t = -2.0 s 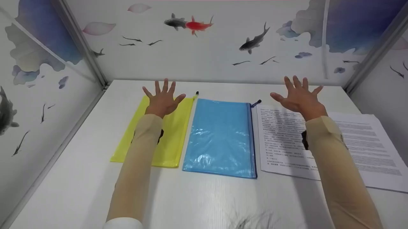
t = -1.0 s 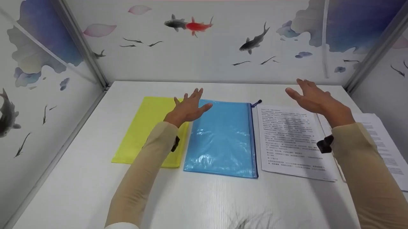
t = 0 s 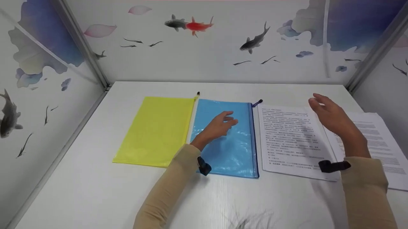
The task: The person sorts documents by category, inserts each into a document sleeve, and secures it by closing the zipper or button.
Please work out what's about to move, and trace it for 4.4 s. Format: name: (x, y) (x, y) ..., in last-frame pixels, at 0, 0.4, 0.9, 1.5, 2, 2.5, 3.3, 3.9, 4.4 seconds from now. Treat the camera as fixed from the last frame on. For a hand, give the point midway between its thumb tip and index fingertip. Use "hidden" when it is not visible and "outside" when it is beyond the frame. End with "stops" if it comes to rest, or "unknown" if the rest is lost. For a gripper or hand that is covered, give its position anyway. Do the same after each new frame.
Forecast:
stack of papers with Chinese text: (295, 140) (295, 140) (295, 140) (295, 140) (294, 139) (294, 141) (293, 142) (291, 137) (287, 136)
left hand: (238, 117) (250, 123) (262, 127) (263, 131) (264, 131) (266, 132) (266, 138) (263, 135) (258, 133)
right hand: (313, 98) (323, 105) (325, 114) (329, 122) (324, 130) (324, 132) (320, 135) (319, 129) (312, 127)

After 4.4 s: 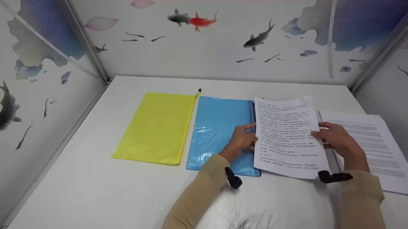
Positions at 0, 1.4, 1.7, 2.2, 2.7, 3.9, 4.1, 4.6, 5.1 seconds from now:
yellow zipper document sleeve: (157, 127) (157, 127) (157, 127) (157, 127) (157, 127) (157, 127) (157, 127) (157, 127) (200, 131)
stack of papers with Chinese text: (288, 136) (277, 121) (275, 120) (271, 117) (271, 118) (271, 118) (269, 121) stops
left hand: (259, 132) (246, 127) (236, 126) (217, 124) (208, 122) (223, 126) (224, 129) (225, 132) (223, 129)
right hand: (314, 128) (304, 117) (302, 116) (299, 113) (300, 113) (300, 112) (299, 114) (298, 117) (297, 118)

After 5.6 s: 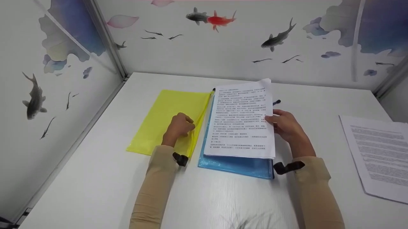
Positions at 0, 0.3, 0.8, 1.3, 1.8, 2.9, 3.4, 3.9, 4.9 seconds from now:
stack of papers with Chinese text: (241, 119) (240, 119) (240, 119) (240, 119) (238, 118) (232, 115) (230, 119) (227, 121) (226, 120)
right hand: (269, 114) (267, 114) (267, 114) (267, 113) (266, 113) (258, 115) (254, 118) stops

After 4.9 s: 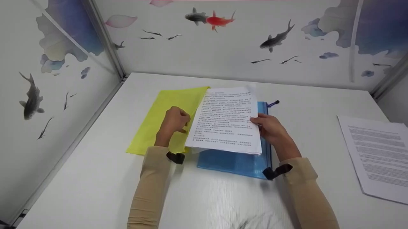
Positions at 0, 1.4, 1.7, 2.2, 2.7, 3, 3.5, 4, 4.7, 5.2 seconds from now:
stack of papers with Chinese text: (225, 120) (225, 122) (226, 121) (225, 117) (225, 118) (220, 119) (218, 120) (218, 118) (212, 117) (208, 117)
right hand: (252, 116) (253, 119) (254, 116) (254, 112) (254, 112) (250, 113) (247, 112) (249, 111) (244, 112) (241, 111)

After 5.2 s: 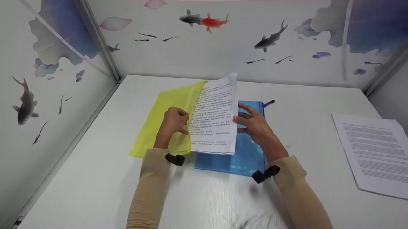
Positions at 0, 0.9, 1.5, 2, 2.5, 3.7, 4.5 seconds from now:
stack of papers with Chinese text: (205, 118) (198, 117) (193, 116) (190, 116) (186, 116) (172, 117) (170, 116)
right hand: (237, 111) (228, 109) (219, 109) (214, 110) (208, 110) (199, 113) (201, 109)

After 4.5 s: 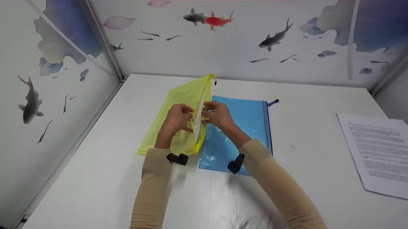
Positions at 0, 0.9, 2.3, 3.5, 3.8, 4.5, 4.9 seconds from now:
yellow zipper document sleeve: (168, 116) (168, 114) (173, 116) (178, 117) stops
left hand: (197, 114) (197, 115) (200, 119) (207, 121) (215, 102) (220, 95) (221, 98)
right hand: (205, 108) (211, 83) (216, 80) stops

